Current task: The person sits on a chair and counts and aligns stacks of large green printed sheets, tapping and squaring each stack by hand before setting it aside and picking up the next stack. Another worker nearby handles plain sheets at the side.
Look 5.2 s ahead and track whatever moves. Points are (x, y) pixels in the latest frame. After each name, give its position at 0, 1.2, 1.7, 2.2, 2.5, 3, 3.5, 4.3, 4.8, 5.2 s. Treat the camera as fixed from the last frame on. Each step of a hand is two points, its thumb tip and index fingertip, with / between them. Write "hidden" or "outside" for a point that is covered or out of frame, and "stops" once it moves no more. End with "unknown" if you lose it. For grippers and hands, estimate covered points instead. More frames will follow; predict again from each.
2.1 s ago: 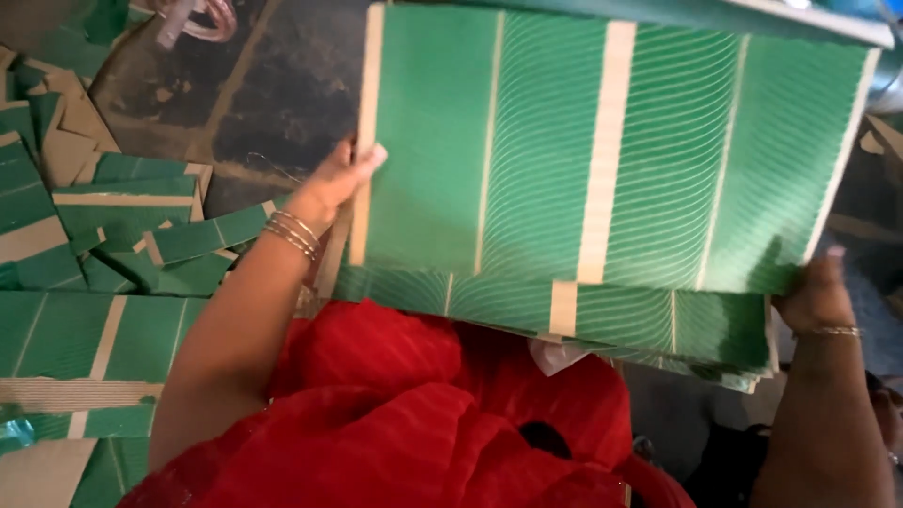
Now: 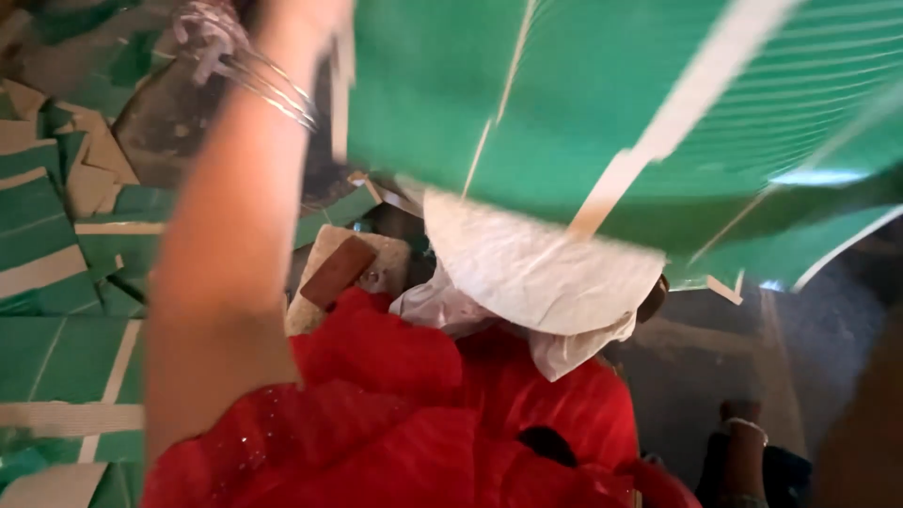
stack of green printed sheets: (607, 120) (569, 256) (574, 266) (568, 248) (563, 209) (556, 226) (559, 236) (563, 203) (560, 209) (576, 196)
left hand: (395, 26)/outside (403, 156)/(391, 155) (367, 243)/(355, 219) (331, 208)/(328, 186) (345, 225)/(334, 211) (319, 231)/(325, 225) (367, 238)/(340, 210) (467, 322)/(521, 240) (495, 335)/(565, 272) (515, 334)/(584, 279)

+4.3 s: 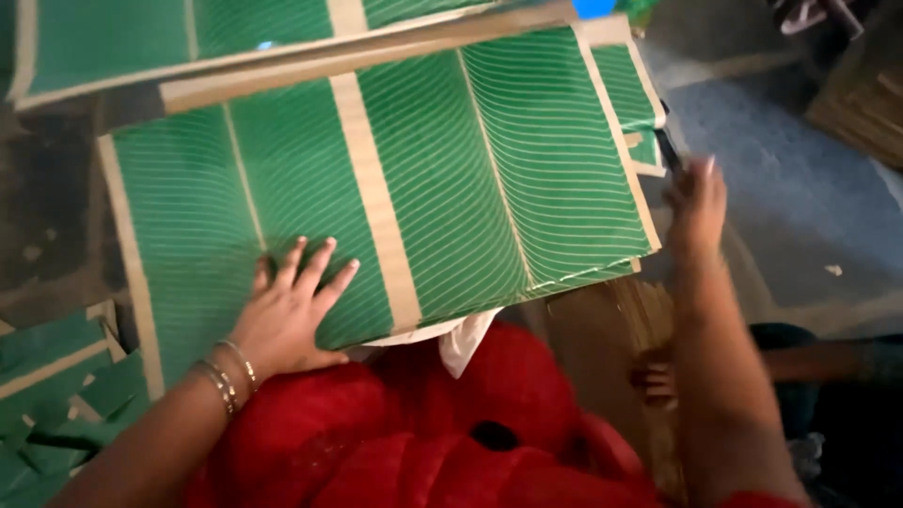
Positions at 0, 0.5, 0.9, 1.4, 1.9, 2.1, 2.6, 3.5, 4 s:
stack of green printed sheets: (381, 205) (375, 215) (384, 194) (382, 227) (388, 188) (394, 193) (335, 235) (367, 236) (374, 215)
plain brown sheet: hidden hidden (624, 62) (734, 126) (822, 74) hidden hidden hidden hidden
single green printed sheet: hidden hidden hidden hidden hidden (308, 49) (447, 132) hidden hidden
left hand: (344, 366)/(357, 261) (373, 367)/(410, 273) (395, 355)/(431, 271) (395, 353)/(426, 272) (410, 333)/(432, 260) (419, 337)/(436, 261) (450, 342)/(493, 311) (397, 355)/(408, 282) (396, 355)/(402, 275)
right hand: (703, 166)/(680, 164) (609, 134)/(608, 134) (633, 129)/(629, 121) (790, 185)/(798, 196) (625, 223)/(635, 218) (632, 150)/(640, 139) (251, 222)/(243, 209) (657, 170)/(655, 150) (626, 149)/(640, 153)

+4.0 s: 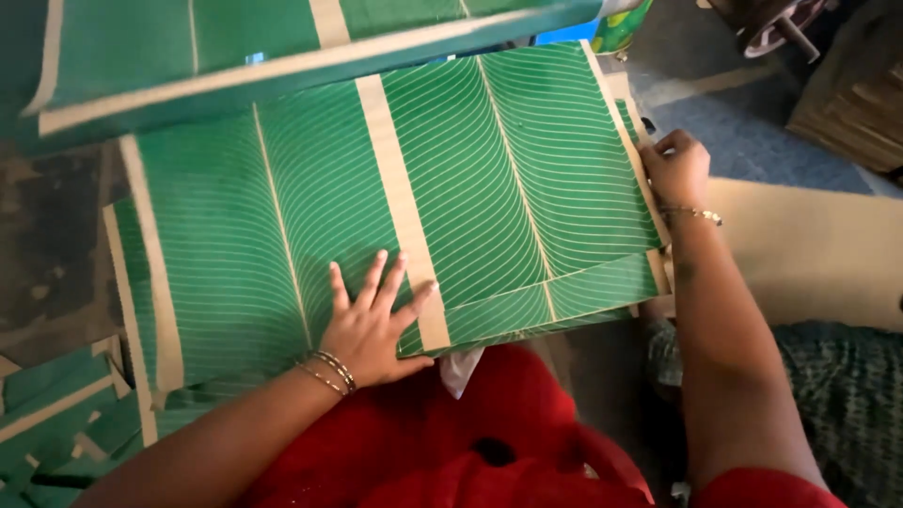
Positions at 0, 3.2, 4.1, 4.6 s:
stack of green printed sheets: (395, 226) (417, 310) stops
glossy green printed sheet: hidden (428, 127) (441, 70) (417, 87)
left hand: (430, 365)/(433, 282) (178, 191)/(156, 165) (114, 93)/(118, 83) unknown

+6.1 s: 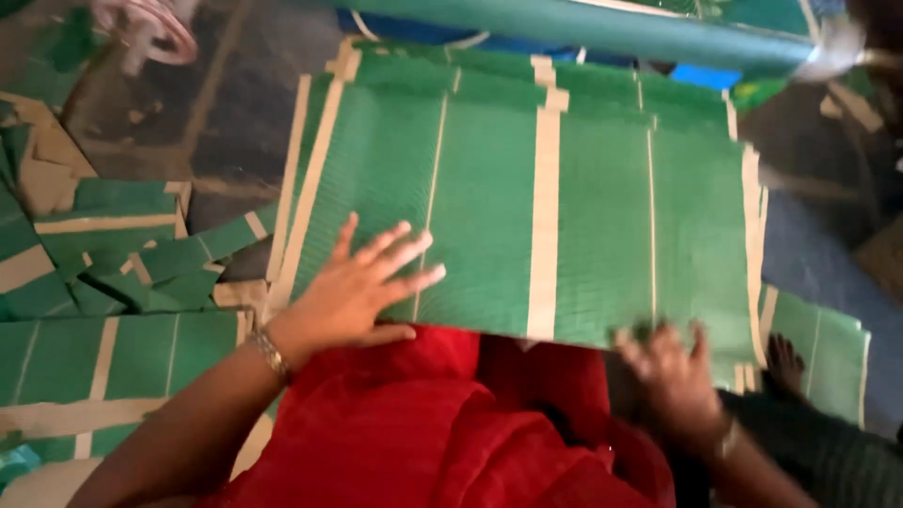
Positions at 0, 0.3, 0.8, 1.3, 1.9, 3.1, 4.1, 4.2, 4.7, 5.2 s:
stack of green printed sheets: (529, 212) (549, 187) (556, 186) (522, 174) (525, 192) (566, 185) (537, 140) (534, 136) (514, 137) (510, 142)
left hand: (414, 332)/(437, 259) (381, 293)/(428, 237) (283, 193)/(247, 162) (297, 216)/(287, 187) (299, 210)/(271, 176) (424, 242)/(427, 177) (457, 233)/(453, 168) (456, 225)/(447, 165) (449, 222)/(436, 155) (447, 212)/(420, 136)
right hand: (645, 367)/(636, 318) (637, 323)/(651, 252) (763, 264)/(774, 256) (757, 291)/(717, 286) (811, 307)/(755, 280) (593, 270)/(632, 224) (509, 413)/(519, 409) (511, 418)/(521, 410) (527, 423)/(532, 413) (541, 467)/(569, 435)

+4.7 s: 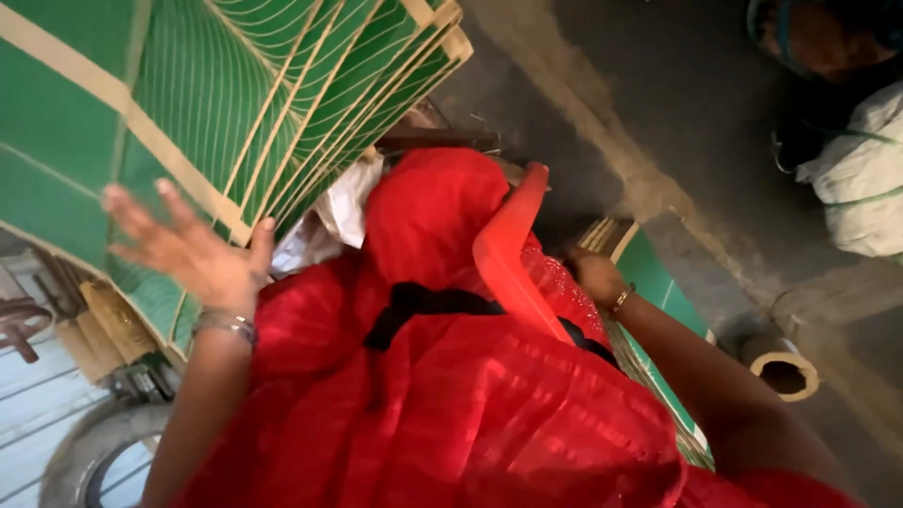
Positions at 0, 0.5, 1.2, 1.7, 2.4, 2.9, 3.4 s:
stack of green printed sheets: (169, 106) (190, 99) (189, 96) (191, 109) (279, 138) (284, 179) (232, 139)
left hand: (267, 218)/(170, 181) (251, 215)/(147, 170) (266, 227)/(176, 183) (295, 239)/(197, 152) (162, 347)/(127, 328) (191, 337)/(141, 327) (304, 326)/(291, 297)
right hand: (555, 274)/(560, 255) (592, 303)/(608, 253) (601, 328)/(610, 283) (631, 179)/(640, 128) outside (453, 142)/(440, 49) (405, 234)/(340, 156)

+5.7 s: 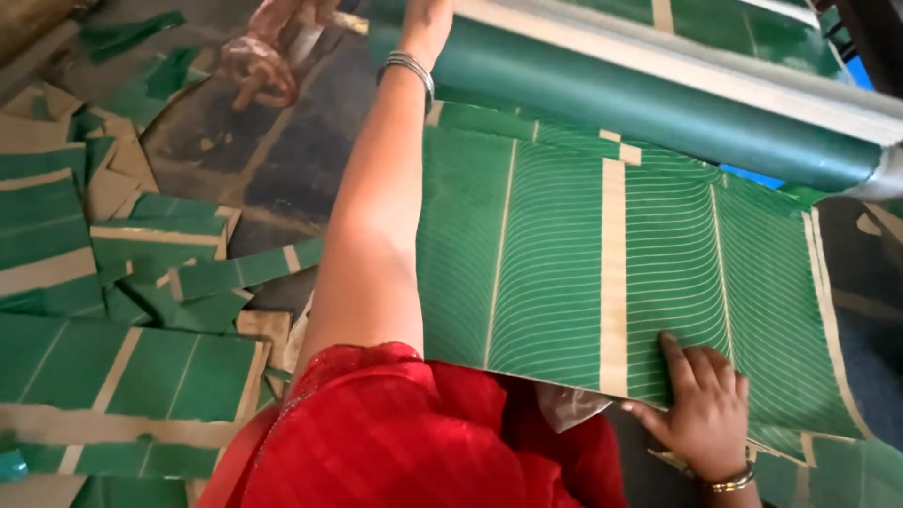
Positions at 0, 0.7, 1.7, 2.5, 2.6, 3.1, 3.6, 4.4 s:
stack of green printed sheets: (614, 268) (600, 302) (584, 280) (591, 296) (591, 295) (588, 272) (591, 273) (595, 264)
right hand: (620, 399)/(670, 336) (634, 371)/(711, 340) (829, 379)/(809, 373) (850, 402)/(813, 392) (884, 424)/(828, 394) (816, 401)/(819, 395) (848, 411)/(829, 397) (812, 396)/(820, 393)

